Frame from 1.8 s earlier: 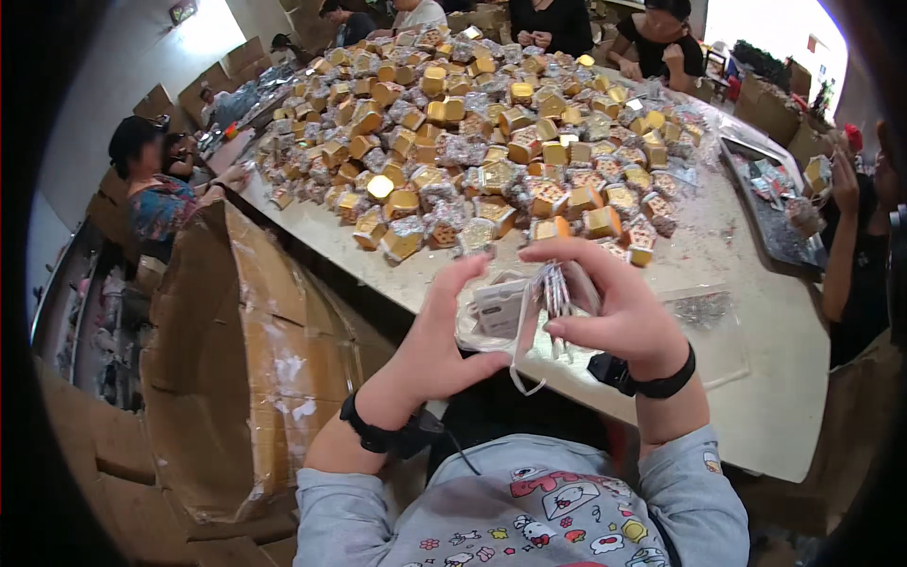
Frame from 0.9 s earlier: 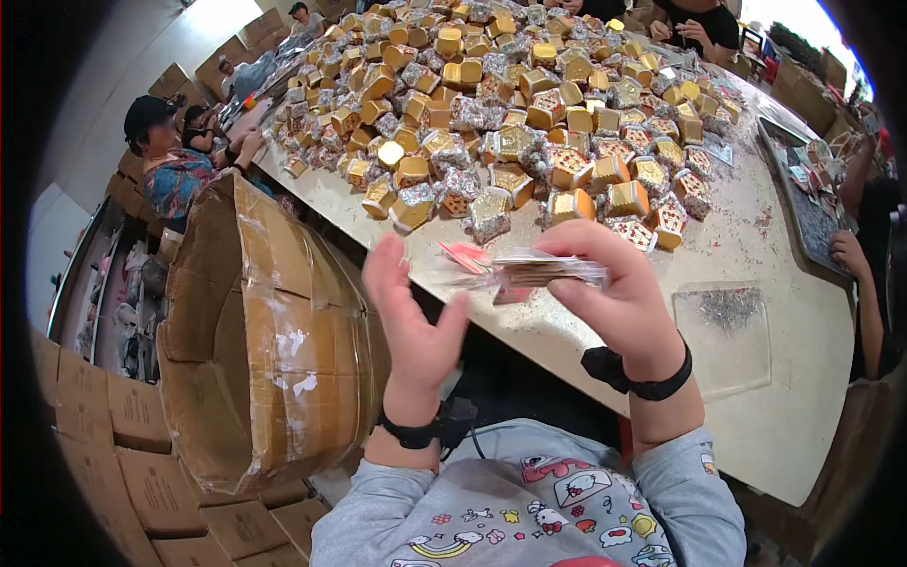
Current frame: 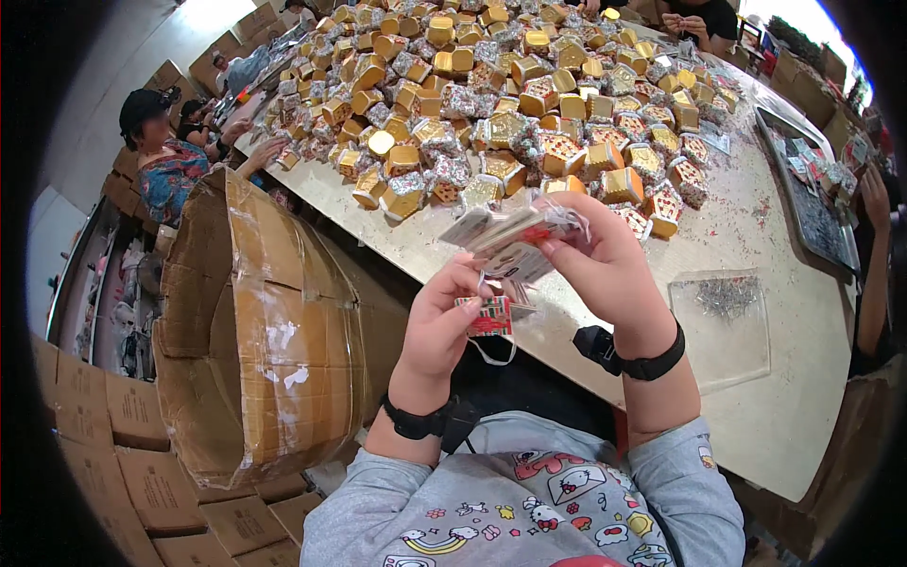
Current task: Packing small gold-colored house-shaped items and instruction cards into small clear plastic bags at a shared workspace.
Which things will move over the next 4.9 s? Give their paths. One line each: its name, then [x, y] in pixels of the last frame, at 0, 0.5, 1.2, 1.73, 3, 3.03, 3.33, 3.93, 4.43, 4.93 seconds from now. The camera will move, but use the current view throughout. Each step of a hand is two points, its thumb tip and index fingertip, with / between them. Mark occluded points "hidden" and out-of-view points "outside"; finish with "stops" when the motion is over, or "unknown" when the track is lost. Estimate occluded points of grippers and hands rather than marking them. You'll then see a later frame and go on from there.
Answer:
bundle of striped paper tags with strings: [505, 255] [470, 283] [459, 316] [479, 316] [530, 299] [531, 301] [544, 302] [502, 306] [506, 296] [506, 284]
left hand: [483, 306]/[487, 300] [400, 320]/[415, 320] [435, 332]/[432, 336] [451, 340]/[450, 337] [540, 313]/[547, 288] [542, 310]/[548, 283] [557, 336]/[561, 300] [487, 292]/[510, 248] [503, 289]/[513, 261] [490, 296]/[500, 268]
right hand: [542, 238]/[532, 209] [558, 243]/[535, 226] [494, 316]/[486, 297] [517, 273]/[511, 258] [528, 270]/[518, 254] [524, 272]/[515, 257] [526, 259]/[517, 239] [516, 330]/[501, 263] [524, 302]/[499, 265] [552, 250]/[534, 220]

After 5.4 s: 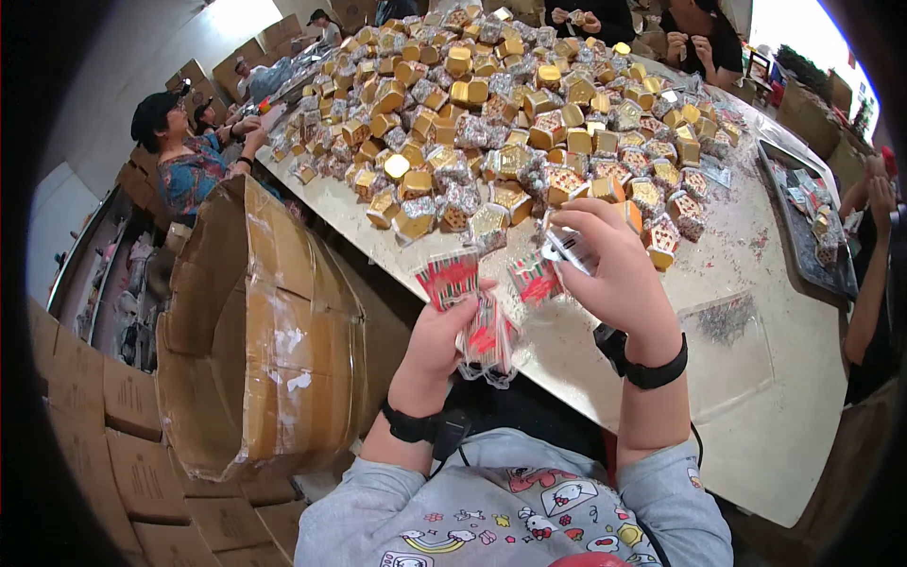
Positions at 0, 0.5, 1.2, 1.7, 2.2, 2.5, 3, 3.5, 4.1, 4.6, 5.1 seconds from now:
bundle of striped paper tags with strings: [475, 309] [456, 279] [442, 301] [451, 364] [443, 383] [433, 382] [419, 370] [437, 377] [420, 375] [409, 379] [403, 384]
left hand: [470, 294]/[489, 279] [439, 283]/[476, 255] [431, 315]/[446, 272] [467, 363]/[466, 365] [472, 385]/[461, 386] [466, 385]/[448, 387] [423, 377]/[415, 380] [467, 387]/[450, 381] [442, 377]/[425, 379] [431, 390]/[411, 384] [408, 382]/[402, 386]
right hand: [572, 261]/[563, 224] [502, 306]/[503, 279] [514, 299]/[516, 286] [504, 318]/[499, 302] [495, 389]/[465, 342] [498, 345]/[489, 327] [526, 300]/[526, 294] [528, 347]/[511, 335] [482, 359]/[482, 336] [473, 368]/[485, 348] [472, 382]/[456, 334]

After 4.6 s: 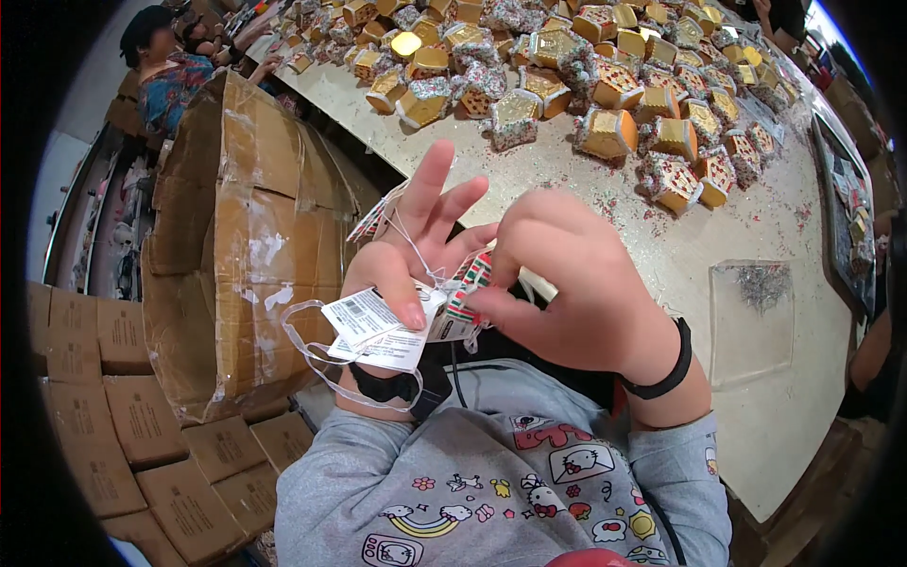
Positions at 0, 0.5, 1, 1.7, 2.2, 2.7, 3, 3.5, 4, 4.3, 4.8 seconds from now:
bundle of striped paper tags with strings: [404, 315] [396, 320] [399, 316] [381, 317] [486, 308] [479, 262] [477, 269] [453, 260] [433, 251] [429, 266] [454, 281]
small cluster of red and white paper tags: hidden hidden hidden hidden hidden hidden hidden hidden hidden [498, 244] [622, 201]
left hand: [435, 335]/[407, 322] [401, 324]/[394, 324] [408, 329]/[401, 322] [409, 332]/[399, 321] [492, 308]/[521, 272] [506, 290]/[512, 195] [426, 341]/[406, 162] [415, 266]/[406, 150] [456, 245]/[427, 158] [383, 223]/[380, 160] [453, 255]/[460, 224]
right hand: [492, 301]/[512, 276] [487, 315]/[472, 251] [529, 287]/[506, 246] [518, 271]/[501, 199] [537, 224]/[522, 138] [502, 308]/[492, 226] [509, 346]/[490, 281] [506, 261]/[507, 234] [490, 250]/[490, 237] [528, 213]/[532, 204] [648, 150]/[648, 145]

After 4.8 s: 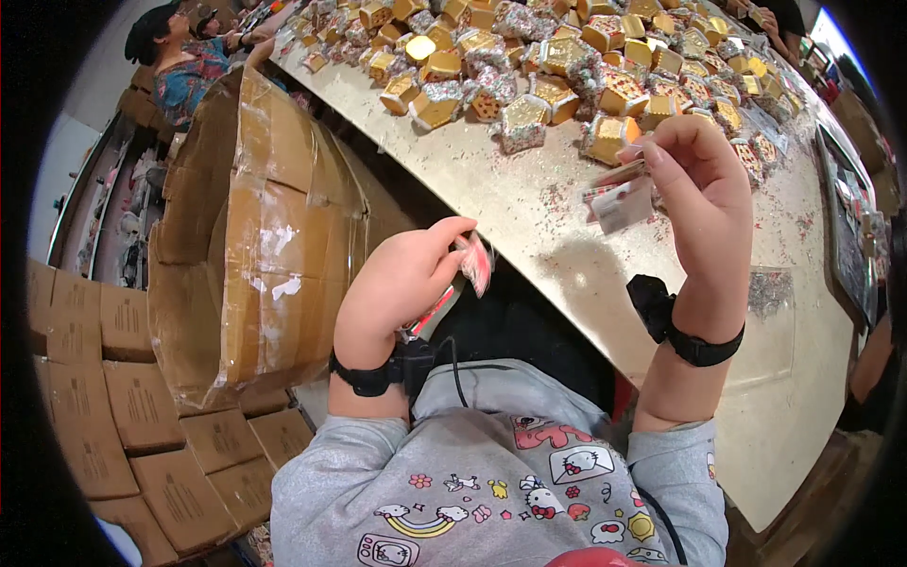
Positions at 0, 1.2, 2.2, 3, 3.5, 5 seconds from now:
bundle of striped paper tags with strings: [461, 276] [419, 242] [435, 284] [449, 286] [474, 264] [496, 287]
left hand: [460, 251]/[468, 222] [407, 237]/[395, 166] [455, 303]/[458, 212] [467, 312]/[466, 214] [502, 291]/[473, 186] [532, 311]/[524, 211]
right hand: [648, 151]/[648, 147] [653, 179]/[651, 174] [474, 276]/[473, 252] [463, 283]/[460, 271] [491, 257]/[492, 246] [495, 236]/[492, 225]

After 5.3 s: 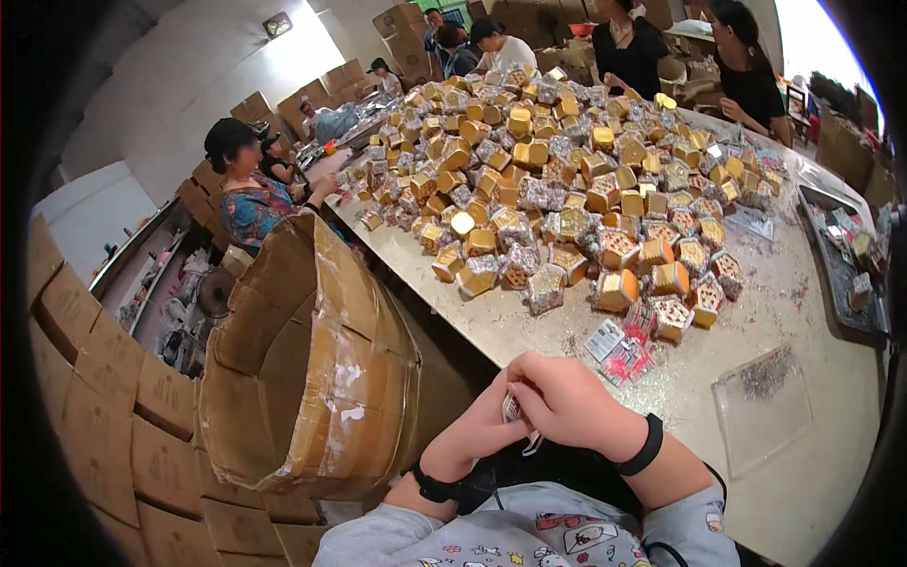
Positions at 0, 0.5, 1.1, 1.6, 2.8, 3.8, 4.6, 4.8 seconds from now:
bundle of striped paper tags with strings: [514, 410] [519, 405] [526, 395] [527, 389] [531, 391] [506, 382] [522, 374] [528, 357]
left hand: [541, 419]/[539, 363] [535, 414]/[531, 358] [541, 423]/[535, 354] [536, 415]/[530, 344] [550, 418]/[550, 366] [516, 396]/[523, 368] [465, 388]/[471, 403] [478, 383]/[477, 337]
right hand: [516, 386]/[514, 377] [525, 369]/[524, 362] [533, 356]/[533, 349] [541, 350]/[532, 340] [544, 350]/[532, 337] [526, 385]/[526, 373] [544, 361]/[541, 354] [548, 339]/[546, 338]

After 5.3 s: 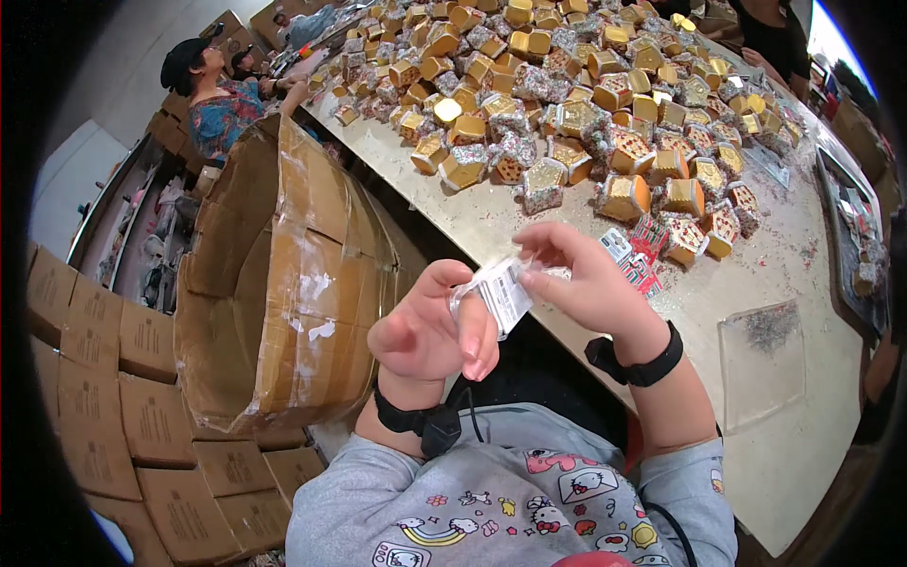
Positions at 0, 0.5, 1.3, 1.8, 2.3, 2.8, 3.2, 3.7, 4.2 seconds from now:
bundle of striped paper tags with strings: [500, 295] [500, 310] [502, 287] [474, 283] [468, 299] [478, 317] [439, 323] [462, 324] [477, 323]
left hand: [382, 322]/[467, 260] [360, 327]/[442, 288] [478, 295]/[492, 287] [474, 302]/[474, 304] [443, 316]/[451, 319] [453, 333]/[460, 337] [434, 331]/[440, 335] [448, 338]/[457, 342] [463, 342]/[470, 345]
right hand: [522, 281]/[518, 246] [510, 350]/[485, 278] [519, 315]/[507, 253] [733, 352]/[742, 328] [751, 364]/[757, 362] [684, 344]/[687, 344] [643, 385]/[671, 349] [633, 418]/[676, 376] [617, 404]/[661, 366]

